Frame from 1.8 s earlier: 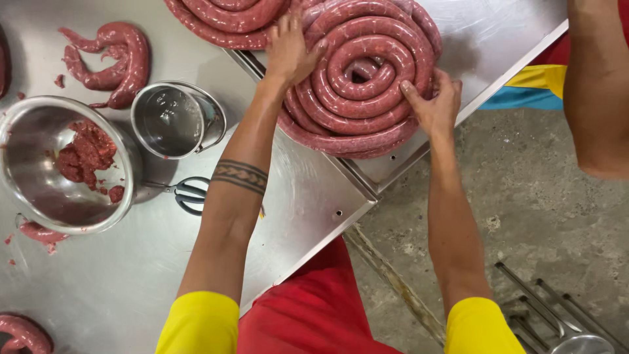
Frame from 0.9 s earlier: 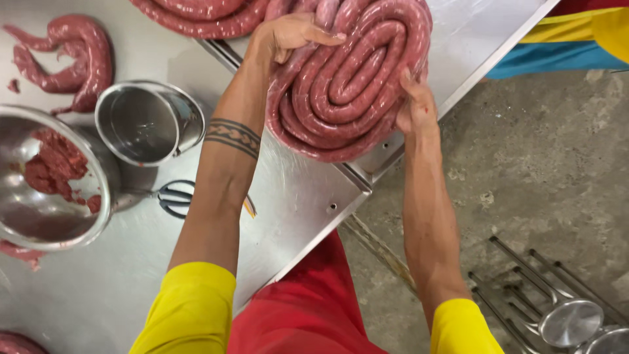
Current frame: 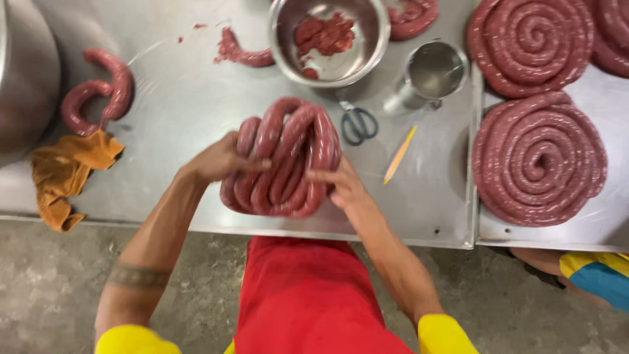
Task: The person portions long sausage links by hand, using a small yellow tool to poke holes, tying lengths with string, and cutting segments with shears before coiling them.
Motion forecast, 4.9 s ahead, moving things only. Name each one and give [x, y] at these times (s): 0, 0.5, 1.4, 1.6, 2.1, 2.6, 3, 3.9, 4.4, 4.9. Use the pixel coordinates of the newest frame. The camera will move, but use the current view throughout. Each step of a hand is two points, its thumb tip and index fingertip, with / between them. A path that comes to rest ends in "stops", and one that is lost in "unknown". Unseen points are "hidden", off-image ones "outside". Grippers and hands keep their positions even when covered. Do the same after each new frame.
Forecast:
long coiled sausage: [283, 157] [234, 133] [225, 156] [219, 157] [230, 121] [237, 112] [245, 118] [278, 127] [245, 119] [241, 126]
yellow string needle tool: [400, 154] [400, 154] [400, 154] [400, 154] [400, 154] [400, 154] [400, 154] [371, 80] [155, 153] [216, 118]
left hand: [271, 165]/[275, 150] [219, 168]/[205, 137] [183, 202]/[175, 183] [187, 198]/[167, 183] [208, 179]/[208, 179] [207, 190]/[213, 188] [218, 161]/[223, 159] [220, 189]/[227, 192] [215, 183]/[231, 188] [215, 188]/[220, 187]
right hand: [309, 177]/[307, 143] [280, 161]/[265, 143] [234, 221]/[215, 211] [207, 189]/[192, 174] [234, 178]/[225, 157] [221, 174]/[221, 183] [230, 181]/[236, 184] [380, 86]/[381, 89] [176, 150]/[176, 144] [241, 99]/[251, 110]

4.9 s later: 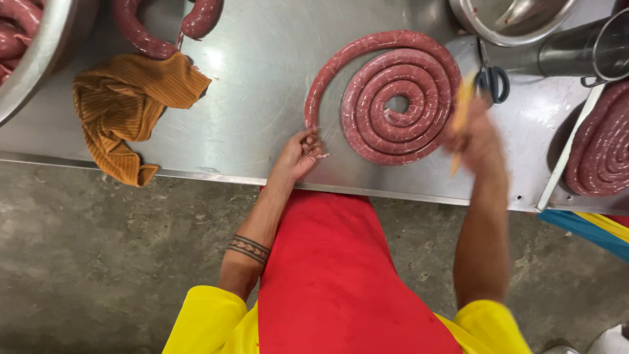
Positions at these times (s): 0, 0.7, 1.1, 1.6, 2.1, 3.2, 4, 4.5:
long coiled sausage: [395, 98] [404, 111] [391, 108] [393, 113] [387, 110] [394, 113] [387, 113] [372, 108]
yellow string needle tool: [461, 120] [331, 123] [317, 113] [412, 102] [222, 125] [285, 83] [525, 112] [405, 202]
dark-handled scissors: [490, 79] [490, 79] [490, 79] [490, 79] [490, 79] [490, 79] [495, 91] [378, 180]
left hand: [308, 127]/[315, 130] [314, 128]/[306, 135] [284, 120]/[279, 108] [290, 121]/[288, 132] [282, 129]/[273, 118] [295, 133]/[289, 141] [288, 147]/[296, 152] [278, 161]/[282, 163]
right hand: [469, 107]/[450, 113] [341, 119]/[333, 108] [340, 119]/[337, 106] [414, 91]/[410, 81] [277, 136]/[268, 124] [338, 103]/[328, 111] [488, 105]/[512, 97] [394, 190]/[368, 192]

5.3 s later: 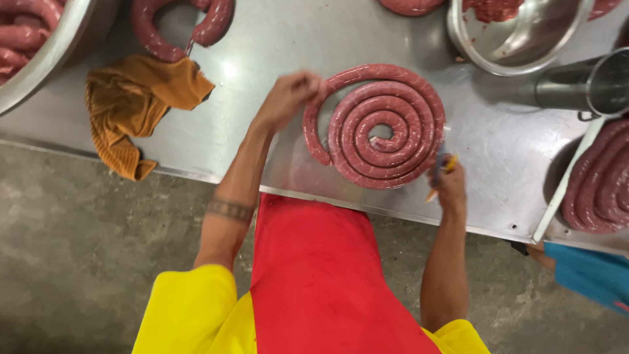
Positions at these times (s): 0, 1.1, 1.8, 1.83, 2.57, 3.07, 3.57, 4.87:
long coiled sausage: [378, 126] [367, 94] [384, 90] [385, 90] [397, 101] [390, 100] [377, 98] [354, 113]
yellow string needle tool: [441, 178] [428, 130] [302, 120] [306, 100] [464, 174] [333, 175] [410, 63] [314, 104]
dark-handled scissors: [439, 160] [514, 145] stops
left hand: [315, 86]/[317, 91] [324, 103]/[310, 94] [311, 119]/[336, 128] [307, 118]/[335, 128] [343, 127]/[341, 133] [329, 118]/[334, 131] [316, 125]/[325, 135] [297, 127]/[298, 122]
right hand: [432, 163]/[434, 163] [422, 134]/[425, 118] [294, 110]/[285, 105] [303, 91]/[294, 88] [463, 176]/[455, 174] [335, 176]/[327, 181] [436, 31]/[423, 36] [304, 116]/[298, 112]

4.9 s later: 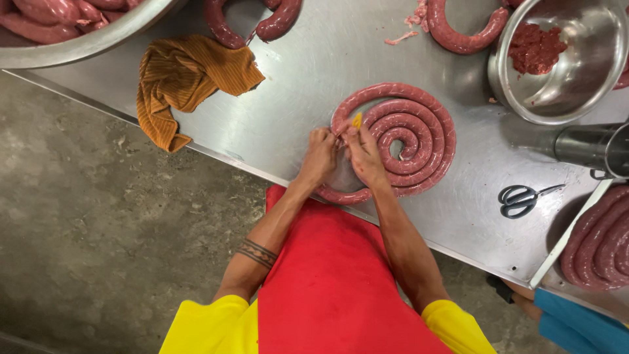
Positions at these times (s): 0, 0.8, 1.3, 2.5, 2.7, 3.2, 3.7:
long coiled sausage: [396, 143] [388, 164] [396, 157] [391, 137] [374, 107] [343, 89] [345, 97]
yellow string needle tool: [357, 126] [382, 152] [524, 169] [437, 137] [428, 99] [434, 201] [601, 261]
left hand: [333, 144]/[334, 139] [314, 152]/[316, 144] [322, 142]/[323, 141] [311, 140]/[316, 143] [334, 155]/[339, 159] [364, 187]/[357, 171] [395, 185]/[398, 192]
right hand: [346, 135]/[340, 130] [379, 160]/[378, 149] [500, 166]/[489, 170] [431, 138]/[435, 125] [428, 102]/[428, 91] [434, 183]/[444, 181] [625, 261]/[602, 259]

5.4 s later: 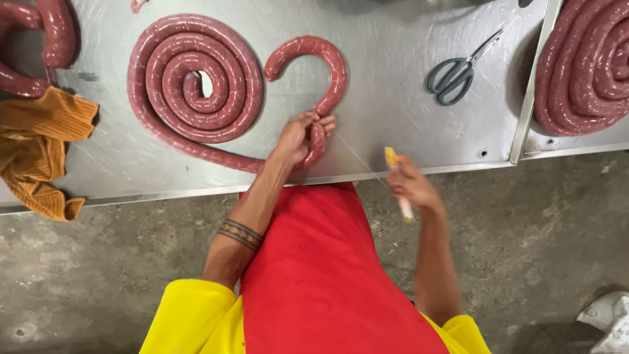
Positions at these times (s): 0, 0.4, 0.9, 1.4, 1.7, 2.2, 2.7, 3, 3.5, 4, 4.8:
long coiled sausage: [201, 85] [214, 98] [201, 85] [227, 85] [231, 76] [248, 65] [247, 76] [240, 76] [232, 79] [221, 77] [242, 79]
yellow string needle tool: [399, 184] [332, 135] [579, 66] [355, 90] [327, 110] [202, 96] [312, 156] [198, 168] [274, 89] [214, 122] [346, 110]
left hand: [318, 117]/[322, 120] [326, 130]/[331, 128] [311, 161]/[310, 162] [214, 125]/[219, 132] [229, 133]/[245, 147] [215, 146]/[240, 143] [216, 151]/[231, 153] [204, 152]/[227, 152] [209, 154]/[219, 154] [195, 160]/[194, 159] [190, 152]/[195, 150]
right hand: [394, 170]/[394, 160] [333, 142]/[328, 127] [621, 55]/[613, 45] [334, 114]/[351, 92] [323, 121]/[319, 110] [197, 86]/[192, 86] [300, 157]/[298, 159] [193, 163]/[191, 167] [270, 78]/[263, 83] [210, 136]/[202, 132] [350, 120]/[352, 103]

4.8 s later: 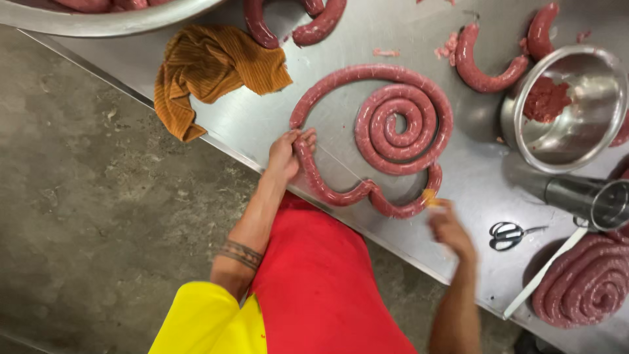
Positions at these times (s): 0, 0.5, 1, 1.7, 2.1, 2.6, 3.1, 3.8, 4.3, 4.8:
long coiled sausage: [393, 128] [394, 127] [394, 136] [391, 129] [396, 131] [371, 123] [376, 103] [328, 115] [384, 148] [343, 123]
yellow string needle tool: [432, 202] [339, 132] [338, 133] [543, 206] [312, 143] [473, 201] [433, 80] [553, 316] [452, 208] [581, 299]
left hand: [296, 134]/[300, 136] [288, 142]/[289, 141] [282, 145]/[284, 145] [304, 143]/[303, 143] [292, 154]/[295, 149] [310, 156]/[312, 157] [344, 189]/[347, 188] [399, 206]/[393, 209] [433, 199]/[438, 196] [418, 191]/[416, 191]
right hand: [434, 211]/[438, 200] [338, 146]/[334, 140] [336, 148]/[331, 133] [515, 204]/[511, 197] [316, 149]/[308, 133] [470, 199]/[460, 200] [425, 98]/[440, 75] [556, 310]/[553, 305] [440, 205]/[445, 192] [597, 306]/[586, 300]

